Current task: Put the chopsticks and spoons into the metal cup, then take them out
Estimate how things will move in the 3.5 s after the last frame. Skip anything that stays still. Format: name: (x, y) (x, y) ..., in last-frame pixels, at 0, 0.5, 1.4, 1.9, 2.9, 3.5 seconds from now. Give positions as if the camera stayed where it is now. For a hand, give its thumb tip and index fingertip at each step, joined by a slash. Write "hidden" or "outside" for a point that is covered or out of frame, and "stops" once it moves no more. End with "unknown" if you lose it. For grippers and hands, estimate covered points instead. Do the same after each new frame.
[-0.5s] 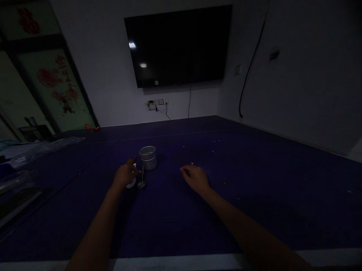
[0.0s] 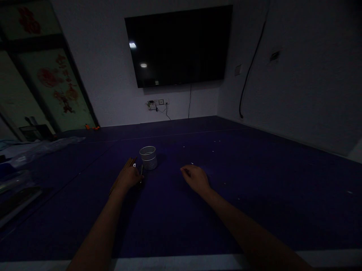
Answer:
bundle of wooden chopsticks: (128, 164) (128, 164) (125, 170) (124, 170) (122, 172) (119, 174)
left hand: (143, 177)/(138, 182) (134, 167)/(131, 169) (130, 171)/(124, 176) (128, 172)/(123, 175) (127, 173)/(123, 174) (124, 173)/(123, 174)

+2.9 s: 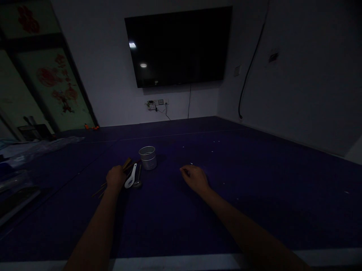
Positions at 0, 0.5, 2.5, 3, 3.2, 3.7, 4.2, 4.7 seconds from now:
bundle of wooden chopsticks: (121, 172) (118, 174) (184, 180) (181, 180) (180, 181) (180, 179) (181, 182) (181, 182)
left hand: (126, 173)/(123, 174) (123, 173)/(122, 174) (189, 174)/(190, 171) (182, 174)/(182, 172) (182, 173)/(183, 172) (182, 174)/(185, 170) (181, 175)/(185, 171) (180, 178)/(184, 167)
right hand: (182, 170)/(179, 172) (182, 170)/(179, 171) (181, 167)/(178, 171) (181, 173)/(176, 175) (180, 173)/(176, 174) (181, 173)/(177, 173) (183, 177)/(176, 173) (184, 177)/(176, 175)

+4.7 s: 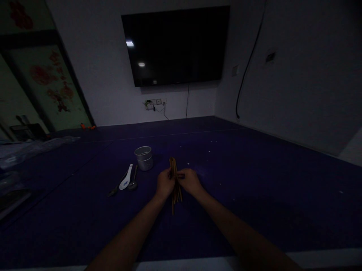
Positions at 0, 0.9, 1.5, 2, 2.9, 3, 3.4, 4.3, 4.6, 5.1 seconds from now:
left hand: (174, 179)/(179, 168) (170, 177)/(173, 178) (167, 176)/(173, 174) (168, 177)/(176, 174) (167, 175)/(175, 170) (168, 175)/(175, 169) (167, 175)/(173, 172) (167, 176)/(173, 172) (168, 176)/(173, 173) (168, 177)/(174, 176)

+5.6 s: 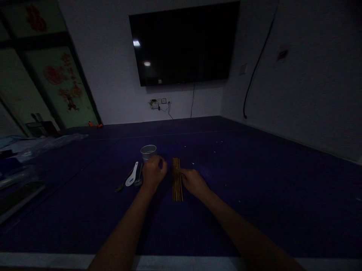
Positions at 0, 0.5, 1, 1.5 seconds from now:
left hand: (162, 161)/(163, 161) (136, 169)/(127, 173) (138, 171)/(128, 172) (137, 173)/(129, 173)

